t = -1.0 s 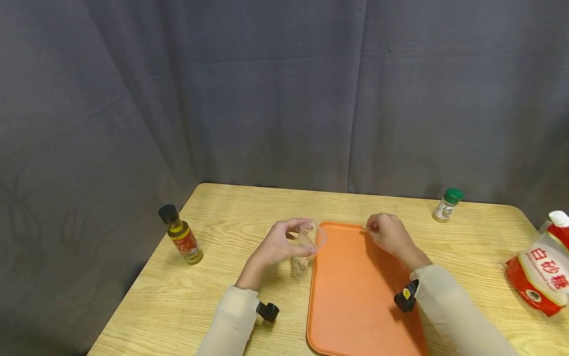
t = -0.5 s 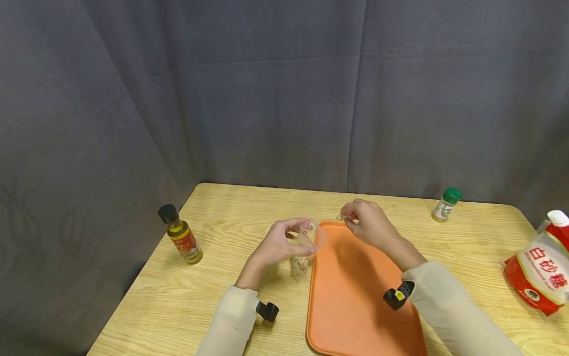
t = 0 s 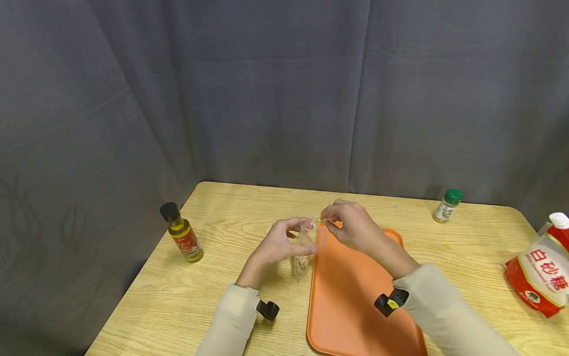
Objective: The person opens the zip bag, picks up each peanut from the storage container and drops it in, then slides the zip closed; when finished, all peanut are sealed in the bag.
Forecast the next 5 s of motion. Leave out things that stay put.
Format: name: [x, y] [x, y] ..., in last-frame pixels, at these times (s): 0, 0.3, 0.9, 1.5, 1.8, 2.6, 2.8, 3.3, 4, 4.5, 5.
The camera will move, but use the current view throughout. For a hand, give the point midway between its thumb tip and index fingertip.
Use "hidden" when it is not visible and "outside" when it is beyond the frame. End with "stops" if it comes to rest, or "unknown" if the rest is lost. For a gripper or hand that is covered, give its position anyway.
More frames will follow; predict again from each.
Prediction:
clear zip bag: [304, 251] [304, 251] [304, 251] [307, 237] [313, 230] [317, 240] [320, 241] [323, 245] [325, 243] stops
left hand: [314, 231] [314, 231] [313, 229] [312, 218] [305, 209] [311, 218] stops
right hand: [323, 220] [318, 222] [317, 227] [319, 231] [334, 217] [325, 216] [316, 222] [320, 225] [327, 225] [331, 226] [335, 226]

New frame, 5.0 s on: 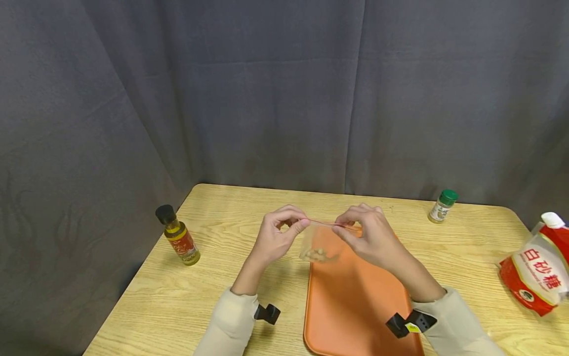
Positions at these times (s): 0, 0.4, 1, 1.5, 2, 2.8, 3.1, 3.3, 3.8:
clear zip bag: [321, 241] [320, 240] [322, 241] [316, 244] [317, 244] [314, 249] [290, 262] [284, 268] [284, 262]
left hand: [309, 220] [308, 220] [306, 219] [310, 223] [309, 221] [294, 226] [274, 237] [271, 237] [275, 231]
right hand: [331, 227] [334, 227] [344, 229] [319, 225] [317, 226] [332, 237] [310, 253] [303, 246] [301, 238]

